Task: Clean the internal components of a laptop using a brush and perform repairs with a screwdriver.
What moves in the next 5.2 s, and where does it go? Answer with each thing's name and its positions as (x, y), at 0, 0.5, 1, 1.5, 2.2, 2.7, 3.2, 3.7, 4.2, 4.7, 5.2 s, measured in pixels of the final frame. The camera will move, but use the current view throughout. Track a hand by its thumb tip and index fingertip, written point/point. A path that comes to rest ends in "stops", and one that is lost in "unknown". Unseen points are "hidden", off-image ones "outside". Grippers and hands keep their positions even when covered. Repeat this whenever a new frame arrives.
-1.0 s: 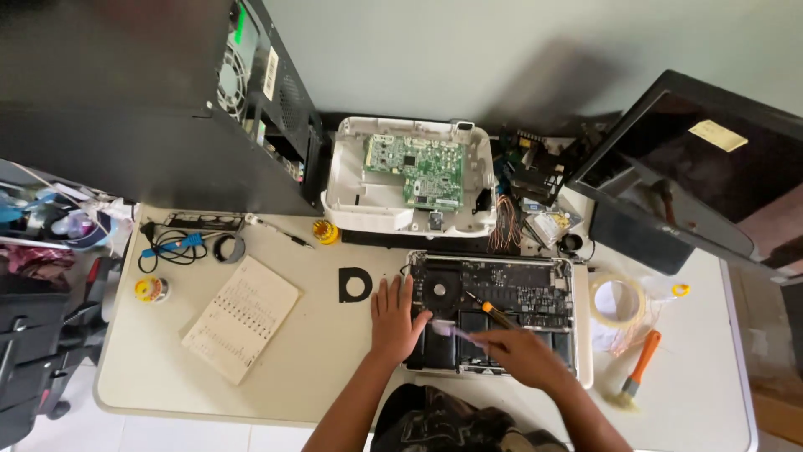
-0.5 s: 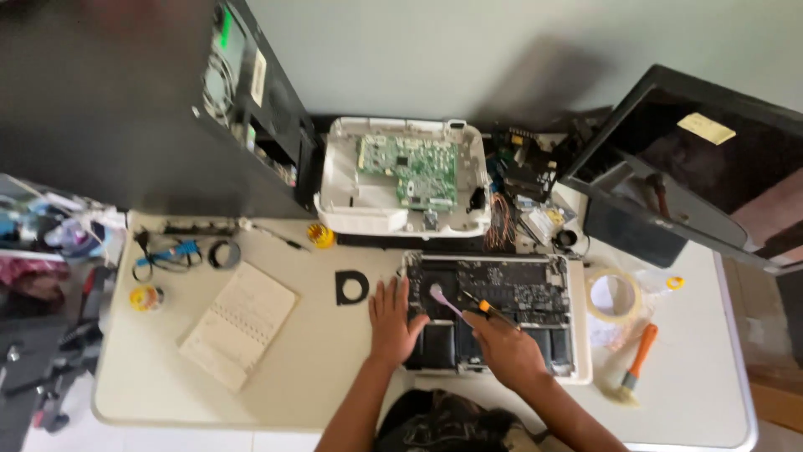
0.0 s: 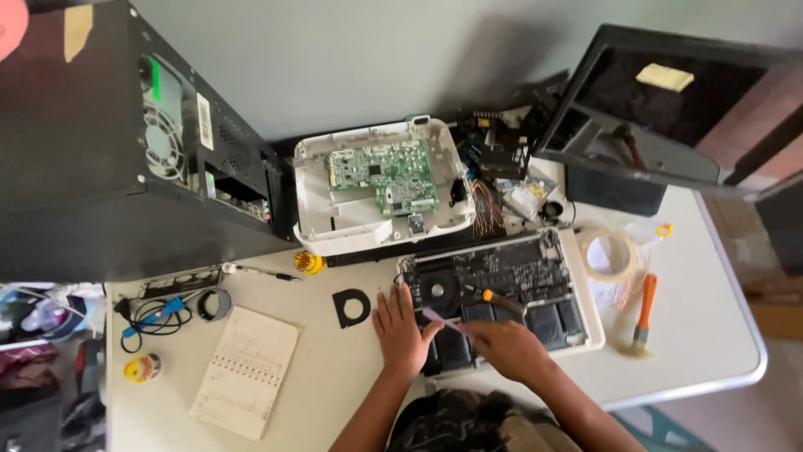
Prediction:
purple toothbrush: (448, 323) (463, 292) (463, 322) (450, 323) (466, 306) (465, 287) (461, 294) (457, 297) (469, 296) (460, 318) (453, 327)
right hand: (476, 337)/(458, 324) (488, 316)/(476, 307) (482, 324)/(474, 323) (474, 328)/(463, 325) (490, 324)/(479, 316) (492, 309)/(479, 297) (484, 315)/(467, 305) (480, 320)/(464, 310) (497, 324)/(488, 320) (487, 322)/(471, 315) (478, 331)/(463, 327)

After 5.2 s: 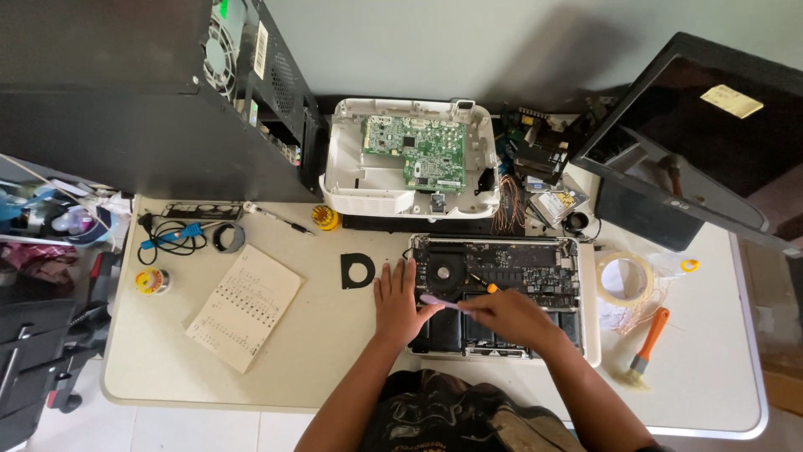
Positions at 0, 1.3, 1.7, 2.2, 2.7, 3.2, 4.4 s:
purple toothbrush: (449, 305) (465, 305) (451, 303) (457, 290) (462, 269) (453, 304) (452, 301)
right hand: (473, 313)/(459, 307) (490, 313)/(477, 309) (475, 309)/(465, 307) (480, 306)/(471, 301) (481, 299)/(467, 287) (476, 315)/(464, 310) (474, 308)/(460, 300)

